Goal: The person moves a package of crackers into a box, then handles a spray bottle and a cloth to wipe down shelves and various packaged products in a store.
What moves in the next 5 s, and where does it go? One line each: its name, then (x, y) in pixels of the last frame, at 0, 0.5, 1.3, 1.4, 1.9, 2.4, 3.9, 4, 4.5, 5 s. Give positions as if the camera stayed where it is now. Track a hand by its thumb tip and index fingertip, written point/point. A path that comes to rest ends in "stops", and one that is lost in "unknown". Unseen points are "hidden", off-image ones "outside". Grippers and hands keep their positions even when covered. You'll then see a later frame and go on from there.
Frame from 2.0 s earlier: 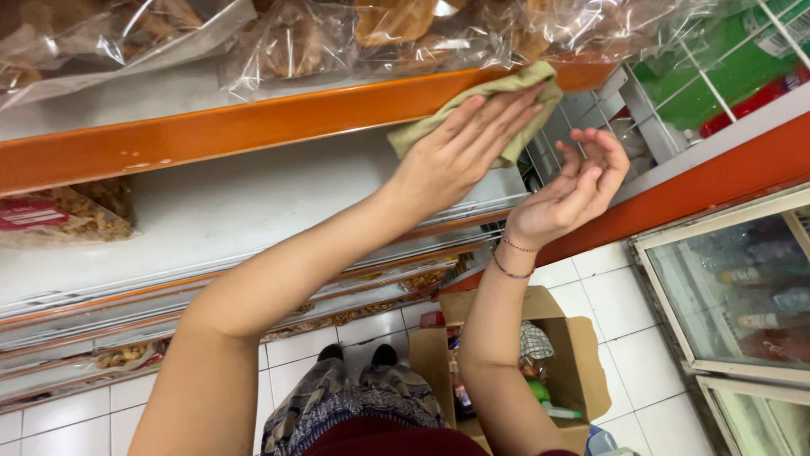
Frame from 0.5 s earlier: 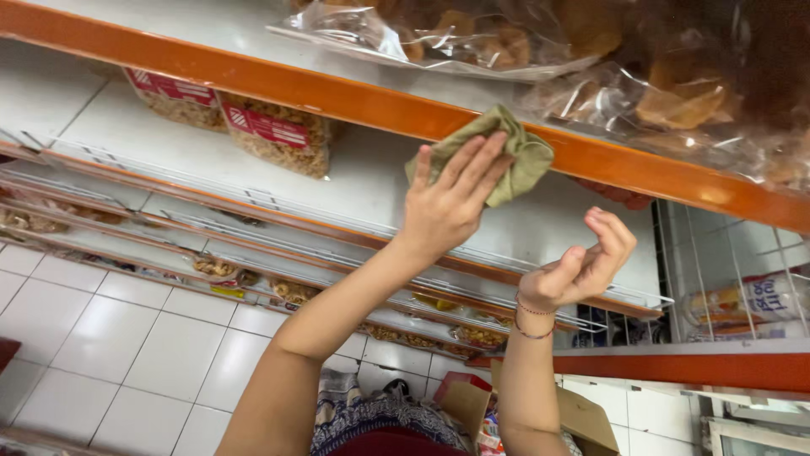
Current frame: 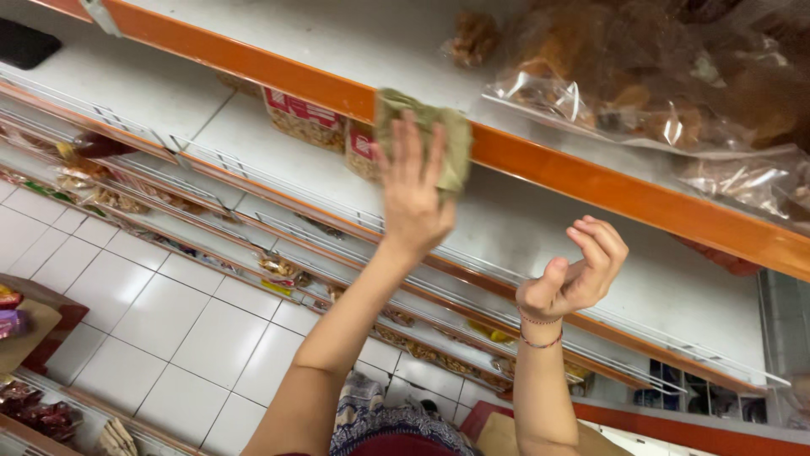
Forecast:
light green cloth: (423, 139) (323, 90) (212, 48) (165, 21) (257, 64) (349, 103) (388, 88) (395, 93) (205, 14) (268, 58)
left hand: (447, 178)/(435, 122) (341, 117)/(328, 71) (230, 73)/(216, 29) (194, 62)/(167, 11) (264, 84)/(253, 44) (348, 119)/(355, 91) (390, 106)/(405, 73) (406, 112)/(417, 90) (224, 16)/(214, 3) (277, 72)/(267, 35)
right hand: (560, 255)/(569, 232) (465, 194)/(478, 169) (328, 134)/(338, 85) (330, 128)/(340, 78) (323, 126)/(335, 80) (355, 149)/(366, 118) (430, 111)/(443, 107) (436, 117)/(448, 116) (449, 127)/(476, 128) (350, 102)/(350, 71)

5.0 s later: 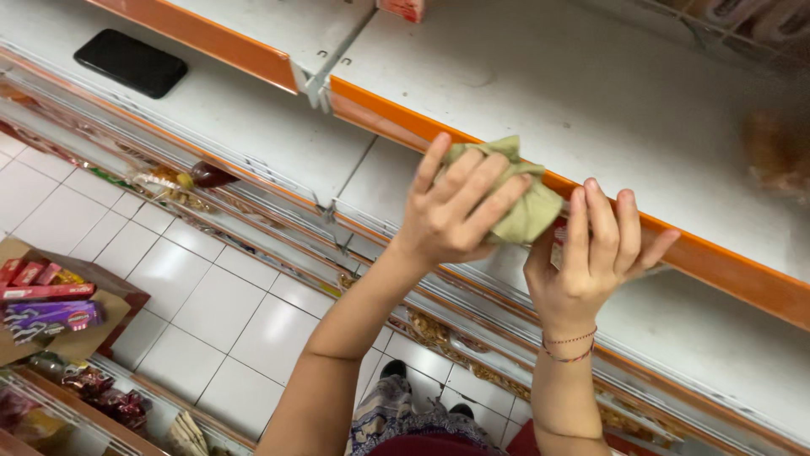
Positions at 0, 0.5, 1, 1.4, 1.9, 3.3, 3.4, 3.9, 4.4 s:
light green cloth: (506, 193) (387, 136) (479, 171) (516, 199) (703, 299) outside outside (769, 318) outside
left hand: (510, 206)/(515, 172) (405, 159)/(399, 123) (488, 186)/(489, 164) (523, 212)/(523, 179) (717, 319)/(756, 296) outside outside (783, 329)/(783, 328) (801, 370)/outside
right hand: (561, 222)/(577, 194) (546, 211)/(559, 200) (546, 208)/(552, 216) (543, 210)/(559, 216) (751, 363)/(785, 373) outside outside outside outside

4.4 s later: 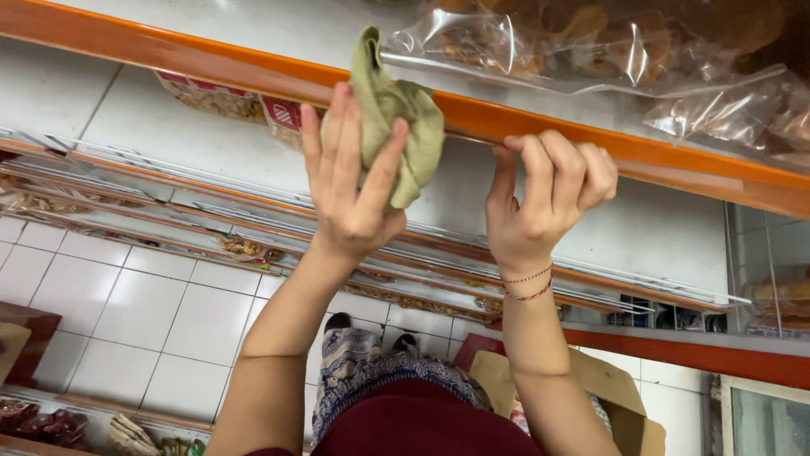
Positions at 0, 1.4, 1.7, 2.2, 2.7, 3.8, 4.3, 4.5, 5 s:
light green cloth: (392, 124) (451, 146) (290, 106) (419, 143) (379, 130) (317, 233) (245, 195) (204, 176) (181, 176)
left hand: (400, 166)/(401, 116) (455, 179)/(495, 161) (304, 132)/(319, 107) (427, 182)/(453, 151) (398, 156)/(425, 124) (352, 253)/(353, 240) (272, 203)/(262, 192) (234, 194)/(211, 175) (215, 190)/(181, 167)
right hand: (502, 143)/(516, 142) (495, 161)/(508, 166) (476, 173)/(474, 157) (456, 185)/(463, 146) (475, 194)/(486, 153) (400, 239)/(396, 224) (356, 243)/(366, 215) (338, 237)/(344, 208) (305, 242)/(305, 208)

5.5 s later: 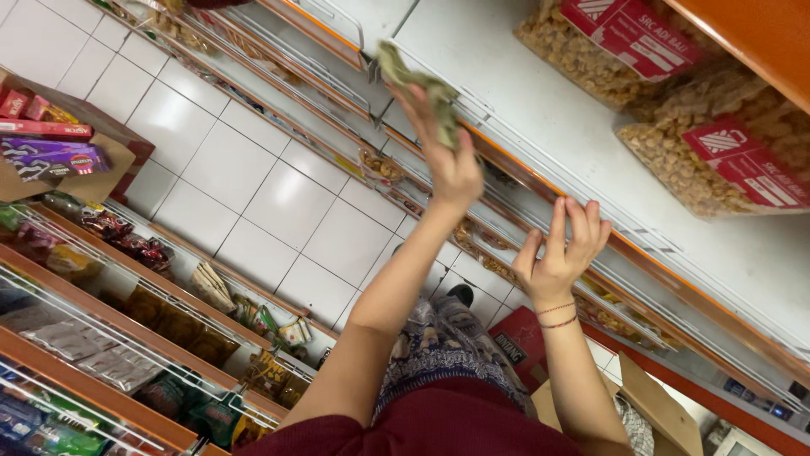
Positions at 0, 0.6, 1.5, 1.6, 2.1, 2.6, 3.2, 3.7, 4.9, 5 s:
light green cloth: (421, 94) (528, 188) (494, 167) (527, 193) (396, 87) (511, 170) (587, 221) (706, 295) outside outside
left hand: (463, 124)/(412, 90) (539, 209)/(544, 186) (508, 213)/(497, 176) (546, 237)/(543, 199) (411, 77)/(395, 73) (507, 188)/(514, 157) (593, 251)/(614, 218) (693, 332)/(744, 299) outside outside
right hand: (538, 229)/(562, 197) (562, 234)/(590, 224) (533, 224)/(560, 197) (530, 228)/(566, 203) (552, 226)/(580, 210) (556, 224)/(567, 204) (659, 282)/(680, 270) (766, 372)/(792, 373) outside outside

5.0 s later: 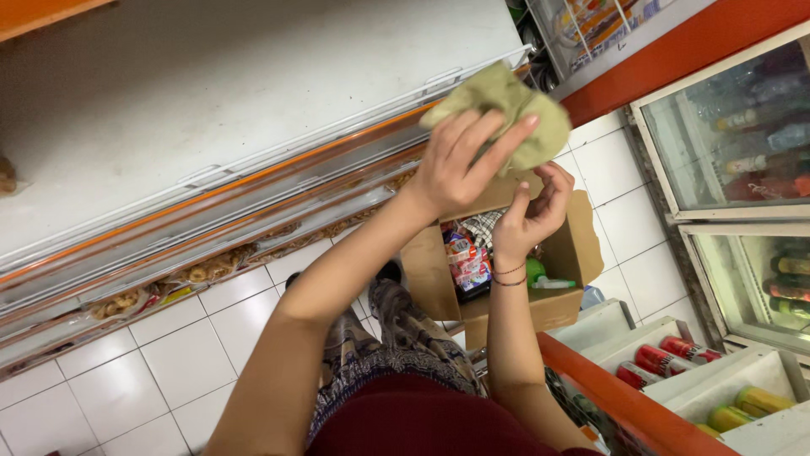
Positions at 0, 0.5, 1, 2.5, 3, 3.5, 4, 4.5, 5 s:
light green cloth: (504, 114) (405, 125) (488, 101) outside hidden hidden hidden hidden hidden
left hand: (501, 153)/(518, 127) (416, 146)/(430, 119) (478, 131)/(505, 101) outside unknown
right hand: (521, 184)/(536, 168) (506, 186)/(518, 166) (501, 185)/(511, 166) unknown

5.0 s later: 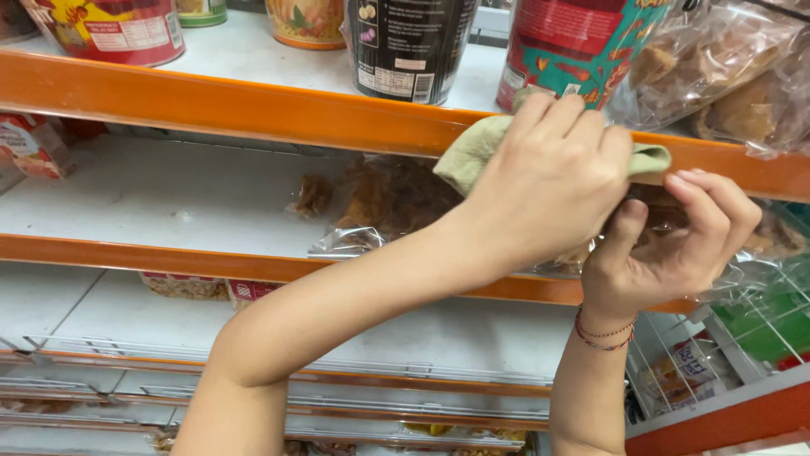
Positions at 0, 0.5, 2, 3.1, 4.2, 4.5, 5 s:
light green cloth: (538, 152) (427, 162) (593, 160) (508, 138) (571, 152) (561, 145) (581, 143)
left hand: (609, 175)/(594, 161) (504, 187)/(495, 153) (556, 218)/(600, 182) (504, 192)/(540, 146) (599, 174)/(625, 130) (554, 155)/(557, 123) (592, 146)/(637, 99)
right hand: (631, 196)/(669, 183) (642, 206)/(681, 165) (726, 256)/(757, 228) (656, 231)/(675, 200) (602, 162)/(629, 148) (576, 169)/(623, 160) (580, 178)/(622, 149)

